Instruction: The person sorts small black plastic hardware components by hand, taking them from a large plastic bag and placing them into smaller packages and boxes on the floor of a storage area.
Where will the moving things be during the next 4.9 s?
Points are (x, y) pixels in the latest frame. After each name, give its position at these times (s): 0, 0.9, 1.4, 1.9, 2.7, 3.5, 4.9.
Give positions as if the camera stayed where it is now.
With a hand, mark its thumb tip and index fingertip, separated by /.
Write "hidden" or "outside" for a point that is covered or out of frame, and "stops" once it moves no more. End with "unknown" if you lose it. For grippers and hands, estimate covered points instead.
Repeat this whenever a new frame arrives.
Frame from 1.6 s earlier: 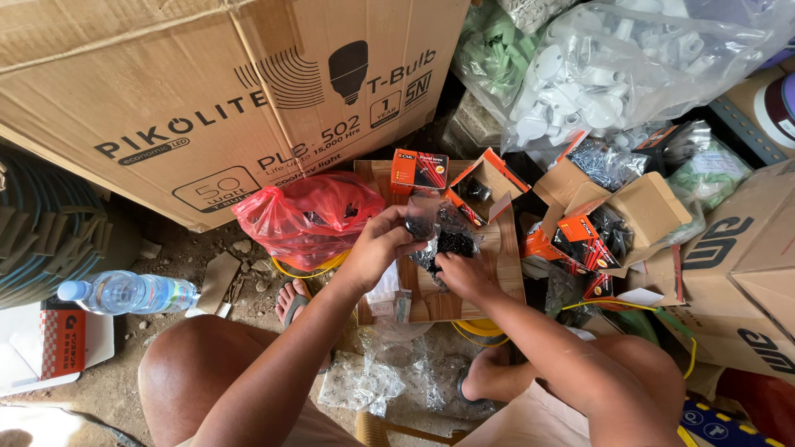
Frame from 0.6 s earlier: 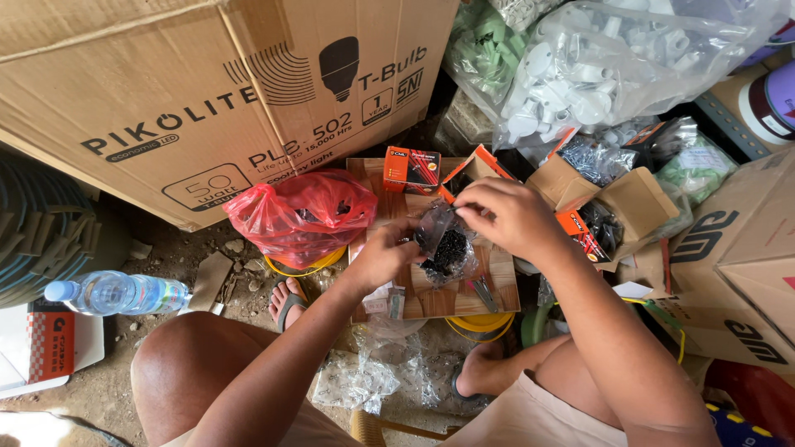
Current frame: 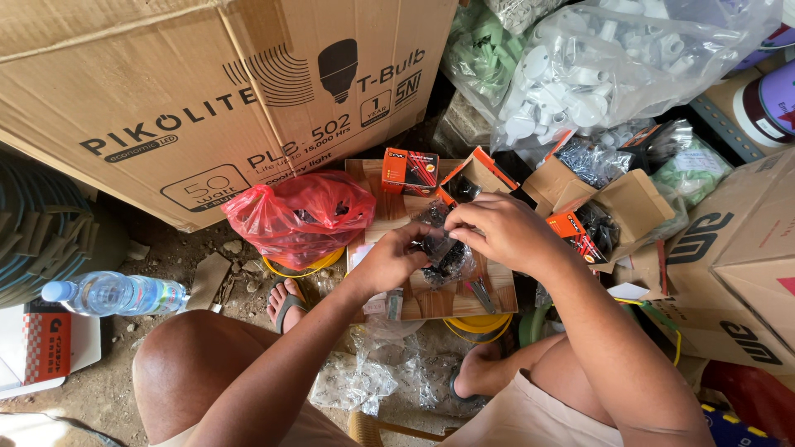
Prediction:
left hand: (423, 257)/(442, 236) (417, 252)/(437, 227) (411, 242)/(427, 218) (411, 240)/(427, 216) (412, 239)/(428, 215) (415, 240)/(430, 220) (424, 253)/(448, 227)
right hand: (451, 233)/(452, 228) (453, 236)/(450, 236) (431, 267)/(434, 258) (440, 246)/(440, 244) (454, 229)/(452, 231) (473, 196)/(468, 191) (449, 238)/(454, 228)

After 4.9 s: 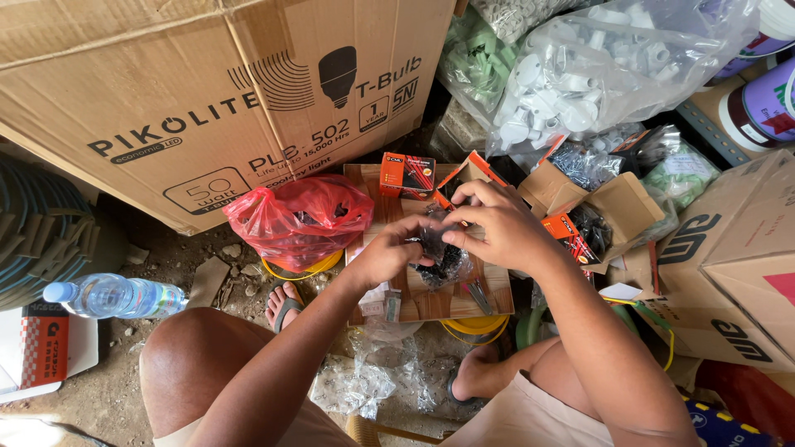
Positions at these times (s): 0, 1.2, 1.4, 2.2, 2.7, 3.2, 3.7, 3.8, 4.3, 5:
small clear plastic bag of black screws: (434, 235) (436, 242) (437, 238) (442, 233) (439, 232) (416, 223) stops
left hand: (422, 252)/(445, 227) (439, 266)/(446, 227) (440, 263)/(442, 222) (429, 233)/(433, 217) (416, 222)/(427, 223) (391, 215)/(404, 216) (387, 213)/(400, 214) stops
right hand: (446, 236)/(451, 227) (449, 242)/(450, 247) (450, 237)/(452, 242) (463, 227)/(460, 229) (453, 218)/(449, 221) (462, 206)/(455, 205) (432, 276)/(445, 262) (433, 276)/(442, 262) (443, 259)/(437, 256) (466, 210)/(462, 204)

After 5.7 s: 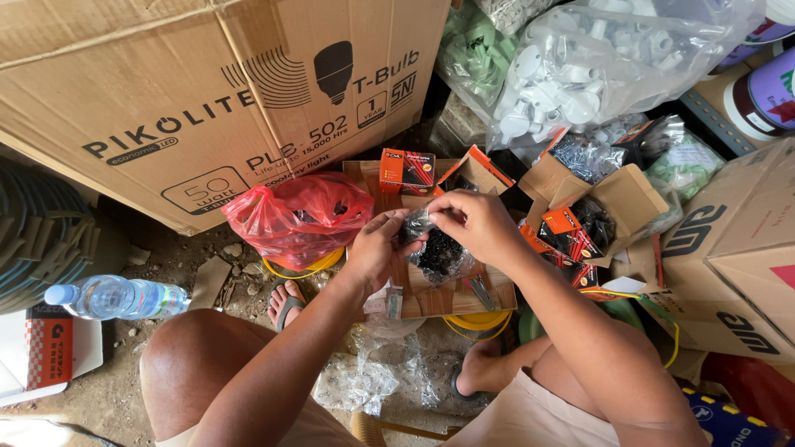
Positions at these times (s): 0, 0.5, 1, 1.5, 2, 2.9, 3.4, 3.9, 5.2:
left hand: (399, 213)/(410, 212) (386, 210)/(400, 206) (380, 210)/(391, 208) (380, 210)/(391, 207) (382, 209)/(393, 206) (396, 212)/(406, 208) (386, 208)/(398, 206) (383, 208)/(395, 204) (389, 211)/(400, 207)
right hand: (435, 214)/(431, 211) (456, 191)/(448, 192) (443, 268)/(443, 254) (443, 264)/(447, 261) (444, 237)/(444, 232) (429, 215)/(420, 198) (445, 222)/(441, 218) (436, 270)/(443, 258) (424, 212)/(425, 205)

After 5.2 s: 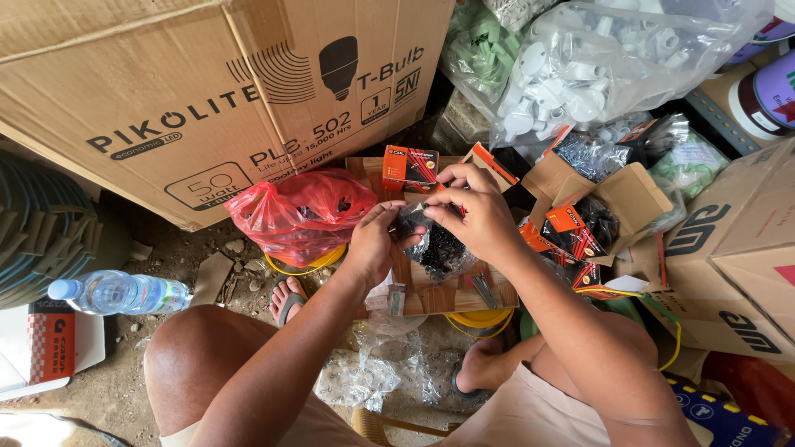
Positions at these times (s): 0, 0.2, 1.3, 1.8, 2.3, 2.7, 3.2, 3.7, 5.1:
right hand: (430, 209)/(430, 202) (427, 211)/(428, 208) (442, 263)/(448, 262) (424, 257)/(431, 258) (427, 259)/(429, 263) (433, 244)/(433, 239) (448, 216)/(447, 214) (445, 208)/(439, 203) (459, 187)/(460, 182)

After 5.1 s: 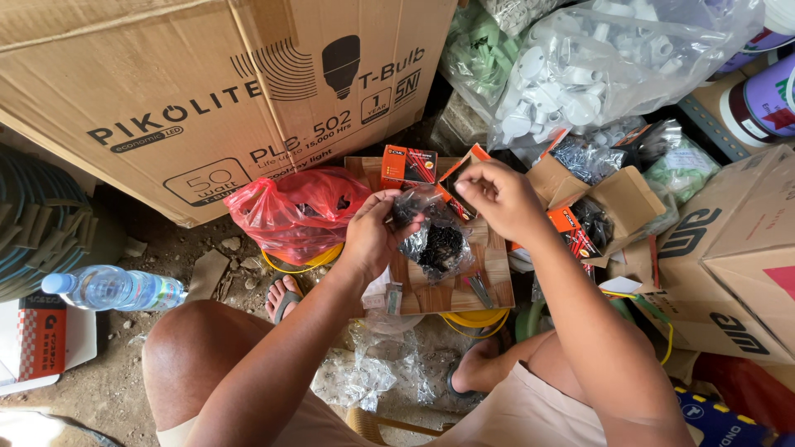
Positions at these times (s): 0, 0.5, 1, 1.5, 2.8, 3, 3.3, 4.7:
right hand: (460, 186)/(460, 181) (435, 253)/(436, 251) (428, 258)/(428, 260) (426, 258)/(430, 260) (447, 242)/(445, 236) (448, 240)/(448, 234) (453, 229)/(450, 225) (449, 189)/(446, 185)

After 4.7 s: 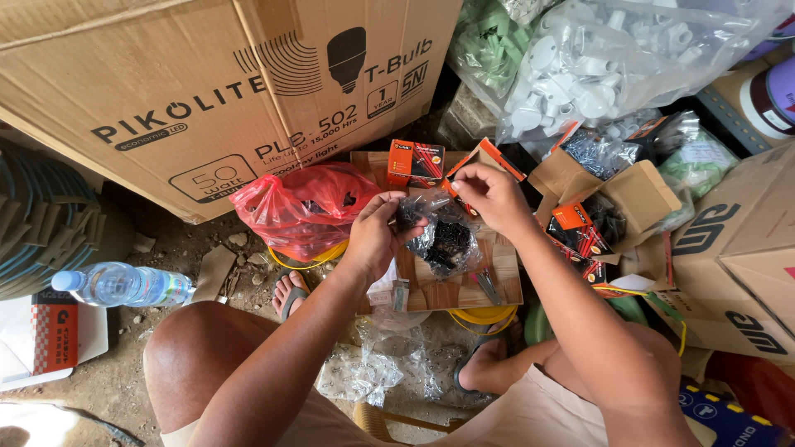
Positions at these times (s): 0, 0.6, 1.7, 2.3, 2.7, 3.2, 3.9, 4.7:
small clear plastic bag of black screws: (419, 210) (426, 203) (505, 215) (512, 225) (510, 225) (491, 213) (478, 226) (479, 237)
left hand: (394, 201)/(405, 196) (403, 197)/(413, 193) (505, 231)/(509, 197) (521, 237)/(525, 206) (515, 242)/(519, 213) (486, 204)/(487, 202) (468, 200)/(467, 196) (470, 205)/(471, 208)
right hand: (457, 185)/(454, 181) (443, 205)/(446, 187) (547, 228)/(544, 205) (544, 219)/(534, 218) (544, 222)/(546, 220) (504, 216)/(501, 190) (499, 200)/(496, 191) (510, 212)/(490, 215)

